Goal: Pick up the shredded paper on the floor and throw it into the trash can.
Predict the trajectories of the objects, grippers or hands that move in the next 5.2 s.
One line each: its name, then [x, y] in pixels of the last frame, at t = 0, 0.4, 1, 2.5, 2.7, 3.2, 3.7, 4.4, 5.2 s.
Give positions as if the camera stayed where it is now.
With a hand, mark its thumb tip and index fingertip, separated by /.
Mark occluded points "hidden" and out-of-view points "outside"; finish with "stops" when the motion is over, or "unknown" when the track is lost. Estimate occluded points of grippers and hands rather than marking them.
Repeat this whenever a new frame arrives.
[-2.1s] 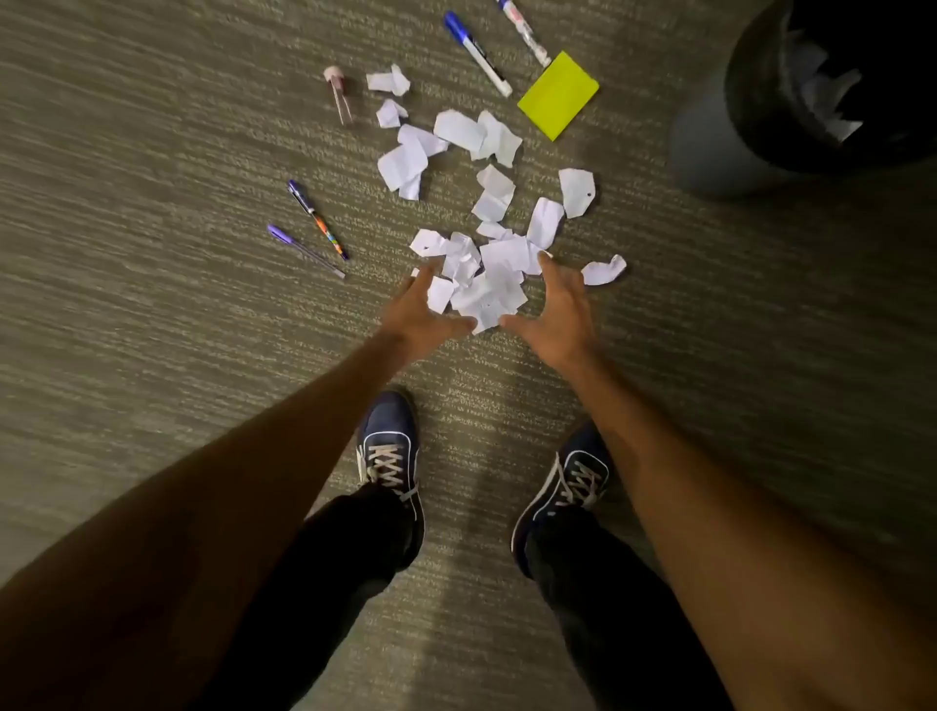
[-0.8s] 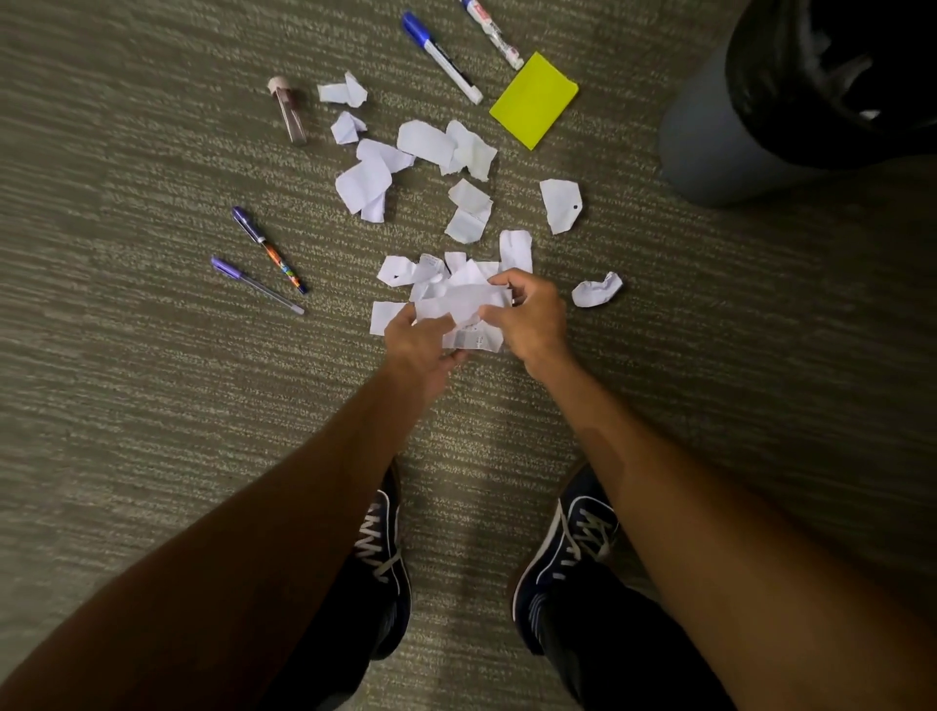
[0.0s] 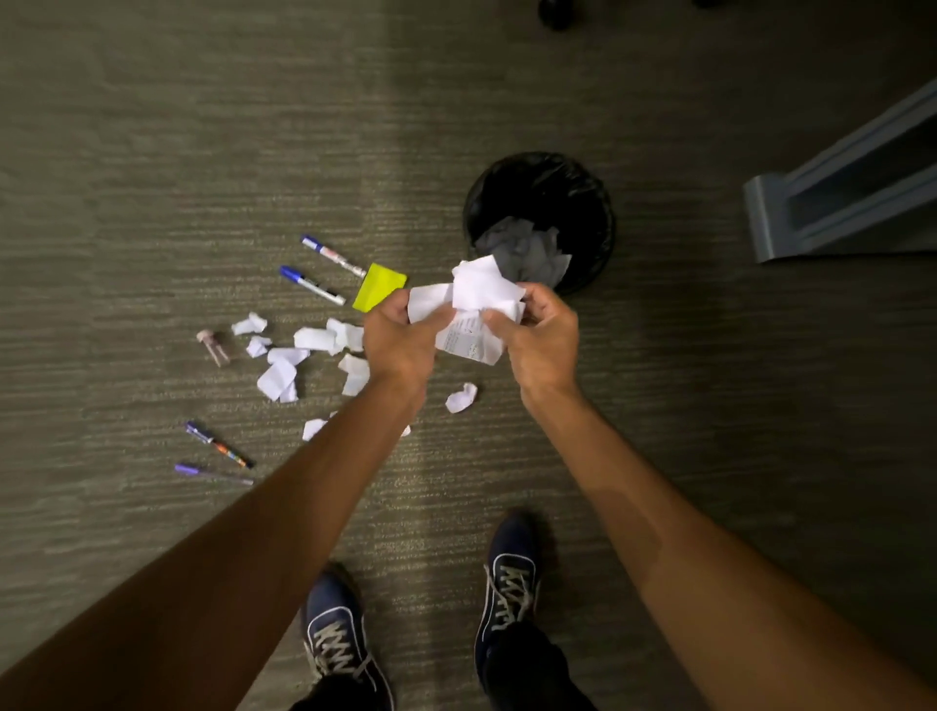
bunch of white paper scraps: [471, 308] [537, 242] [528, 253] hidden hidden hidden hidden hidden hidden
bunch of white paper scraps: [346, 430] [346, 430] [346, 430] [346, 430] [346, 430] [352, 425] [344, 423] [342, 419] [524, 249]
left hand: [451, 311]/[444, 301] [513, 238]/[512, 227] [512, 233]/[508, 213] [338, 498]/[284, 457] [354, 477]/[294, 436] [367, 449]/[324, 406] [346, 447]/[336, 416] [347, 445]/[328, 426] [504, 281]/[494, 242]
right hand: [488, 319]/[499, 307] [554, 244]/[563, 241] [549, 230]/[555, 232] [370, 463]/[390, 399] [380, 457]/[399, 387] [382, 434]/[380, 389] [355, 436]/[353, 418] [342, 442]/[347, 418] [520, 270]/[524, 254]

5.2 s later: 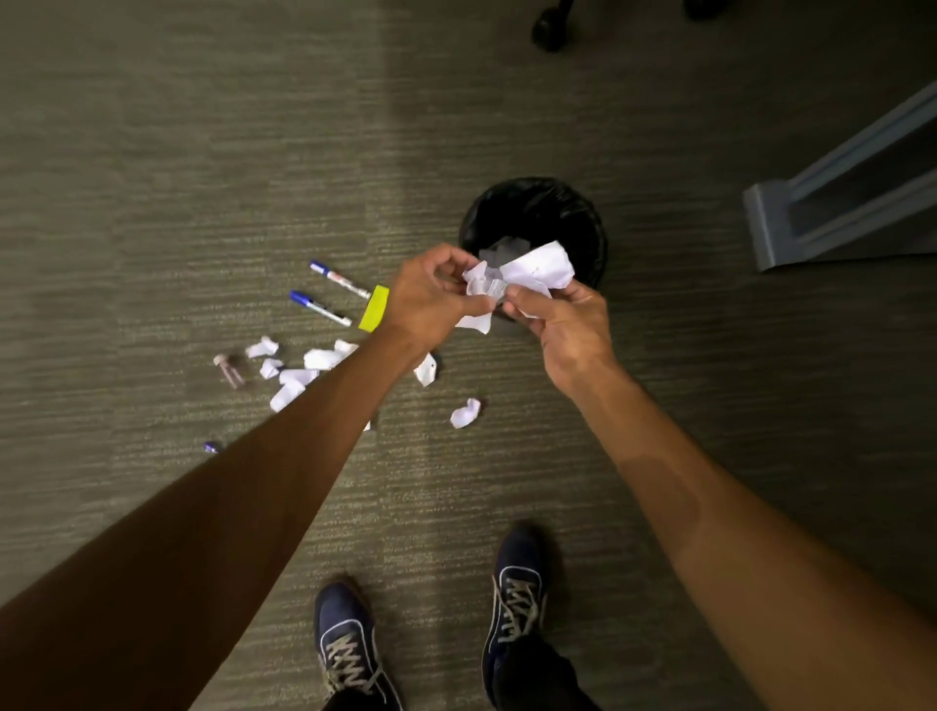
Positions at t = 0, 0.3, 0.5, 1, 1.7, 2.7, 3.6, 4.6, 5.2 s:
bunch of white paper scraps: [509, 279] [554, 243] [550, 246] [527, 268] hidden hidden hidden hidden hidden
bunch of white paper scraps: [466, 413] [466, 413] [466, 413] [466, 413] [466, 413] [460, 408] [453, 409] [415, 382] [403, 364]
left hand: [492, 309]/[480, 274] [536, 262]/[531, 234] [527, 268]/[530, 240] [518, 243]/[525, 239] [422, 369]/[409, 342] [388, 451]/[358, 424] [349, 427]/[351, 400] [360, 397]/[342, 382] [386, 373]/[375, 365]
right hand: [506, 299]/[511, 283] [558, 260]/[562, 250] [550, 271]/[554, 262] [551, 256]/[546, 254] [485, 366]/[488, 355] [447, 420]/[452, 396] [443, 415]/[444, 412] [418, 380]/[424, 367] [412, 356]/[417, 351]

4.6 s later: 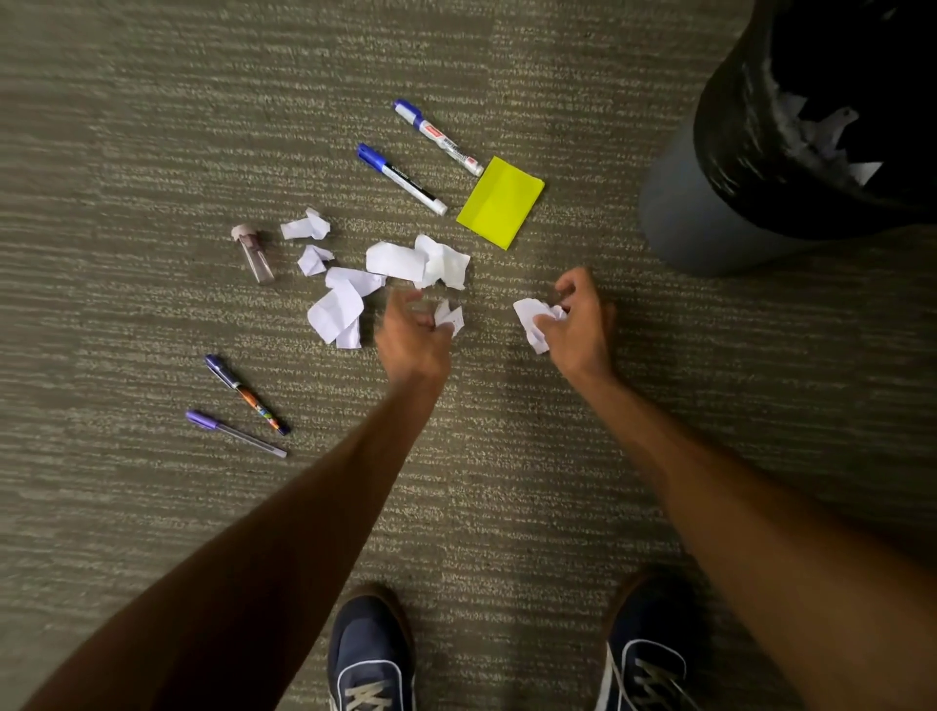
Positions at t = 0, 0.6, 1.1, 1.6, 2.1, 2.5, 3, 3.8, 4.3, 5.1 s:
bunch of white paper scraps: [536, 321] [596, 267] outside [921, 73] hidden hidden hidden hidden hidden hidden
left hand: [447, 329]/[423, 299] [555, 280]/[540, 257] outside [918, 25]/[863, 41] outside [479, 234]/[429, 172] [298, 403]/[232, 334] [370, 321]/[301, 219] [351, 308]/[326, 226] [353, 312]/[334, 299]
right hand: [538, 320]/[554, 299] [623, 252]/[632, 244] outside outside outside [739, 147]/[693, 55] [393, 345]/[406, 255] [415, 301]/[381, 215] [409, 264]/[384, 247] [386, 301]/[375, 289]

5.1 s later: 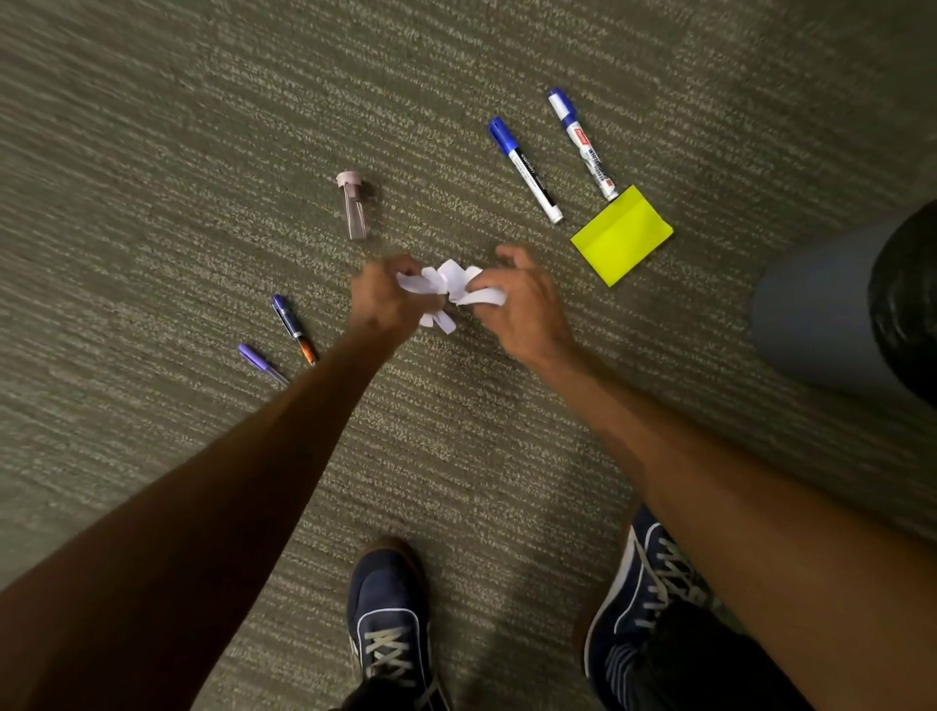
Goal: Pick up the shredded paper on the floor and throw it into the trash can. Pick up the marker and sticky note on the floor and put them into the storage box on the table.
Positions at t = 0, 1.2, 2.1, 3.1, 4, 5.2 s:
bunch of white paper scraps: [449, 289] [540, 283] outside hidden hidden hidden
blue-capped marker with black label: [526, 170] [526, 170] [526, 170] [526, 170] [526, 170] [576, 161]
white marker with red logo: [583, 144] [583, 144] [583, 144] [583, 144] [583, 144] [705, 168]
left hand: [441, 304]/[425, 284] [559, 302]/[531, 283] outside outside [571, 227]/[529, 208] [572, 208]/[579, 175]
right hand: [479, 306]/[471, 288] [554, 316]/[557, 302] outside outside [618, 209]/[630, 188] [677, 205]/[697, 191]

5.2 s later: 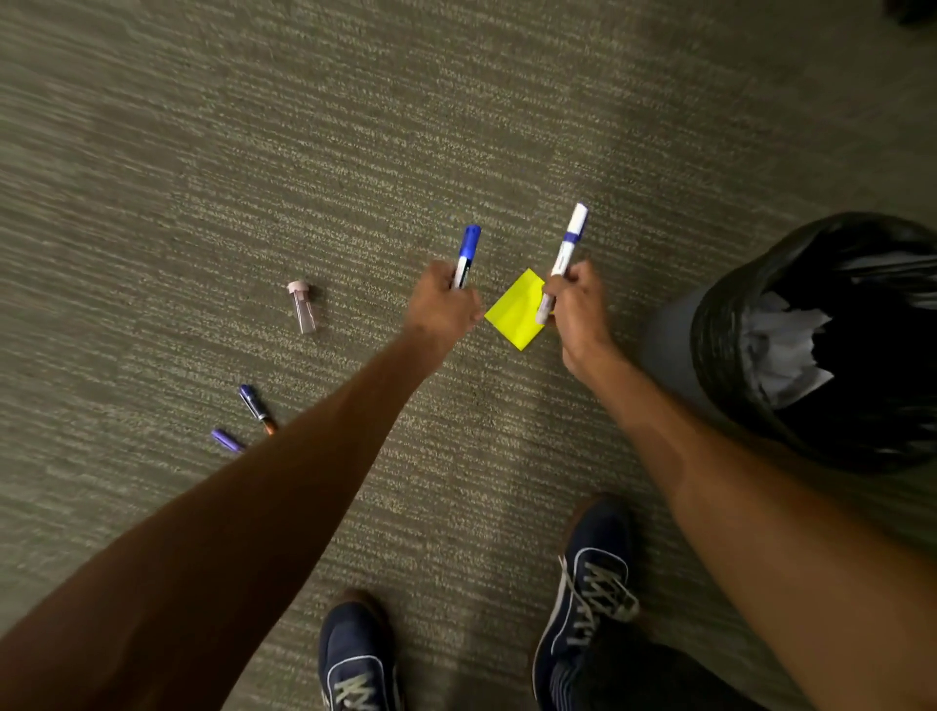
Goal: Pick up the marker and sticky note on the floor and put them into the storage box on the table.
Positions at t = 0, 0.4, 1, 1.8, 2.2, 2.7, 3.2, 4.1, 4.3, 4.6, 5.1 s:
blue-capped marker with black label: [463, 267] [485, 291] [455, 308] [461, 336] [468, 319] hidden hidden hidden hidden hidden hidden
white marker with red logo: [562, 262] [502, 285] [470, 305] [475, 337] [486, 322] hidden hidden hidden hidden hidden hidden
yellow sticky note pad: [518, 308] [518, 308] [526, 307] [522, 314] [540, 307] [748, 266] hidden hidden hidden hidden hidden
left hand: [465, 301]/[463, 279] [530, 281]/[518, 293] [483, 300]/[488, 290] [490, 333]/[490, 320] [499, 314]/[505, 307] unknown
right hand: [546, 291]/[553, 283] [496, 329]/[516, 312] [528, 321]/[555, 303] [526, 320]/[554, 301] [567, 307]/[567, 291] outside unknown

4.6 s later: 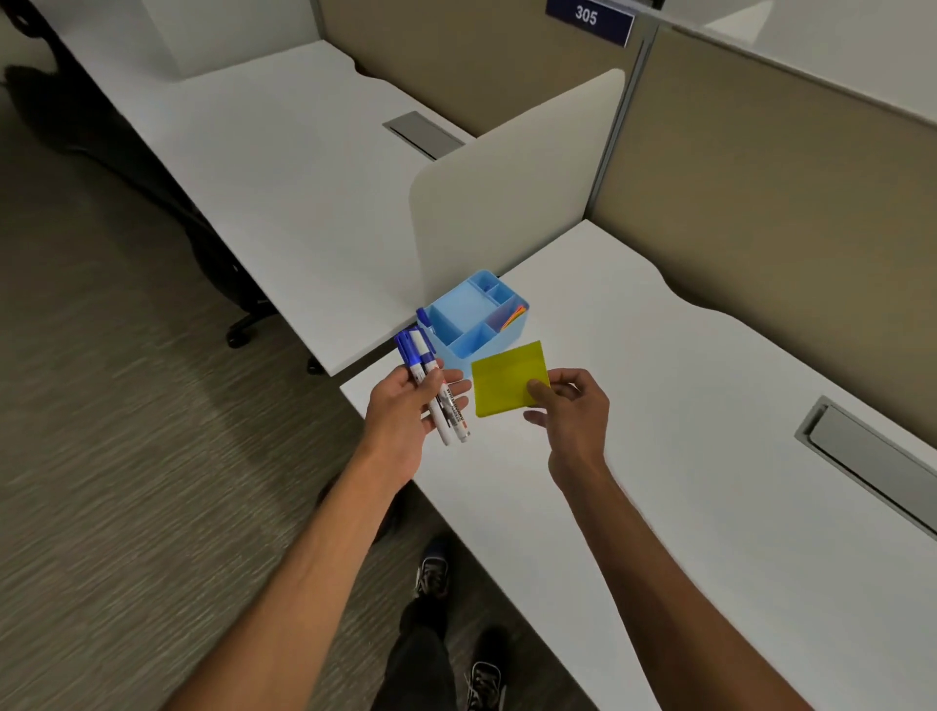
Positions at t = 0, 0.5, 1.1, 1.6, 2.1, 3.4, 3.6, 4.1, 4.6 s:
blue-capped marker with black label: [425, 387] [457, 320] [454, 314] [448, 314] [439, 312] [435, 317] stops
white marker with red logo: [441, 384] [469, 314] [465, 307] [459, 307] [446, 305] [440, 311] stops
yellow sticky note pad: [511, 378] [528, 314] [517, 325] [500, 328] hidden [509, 319] stops
left hand: [437, 370]/[439, 359] [469, 303]/[469, 302] [465, 297]/[464, 297] [460, 298]/[460, 297] [451, 302]/[444, 292] [421, 330]/[397, 300] [418, 329]/[393, 300] [398, 329]/[370, 296] [318, 427]/[271, 391]
right hand: [536, 380]/[547, 378] [542, 307]/[551, 301] [515, 305]/[526, 310] [499, 297]/[501, 296] [436, 277]/[443, 278] [435, 315]/[431, 302] [432, 315]/[429, 295] [410, 302]/[421, 280] [351, 407]/[353, 365]

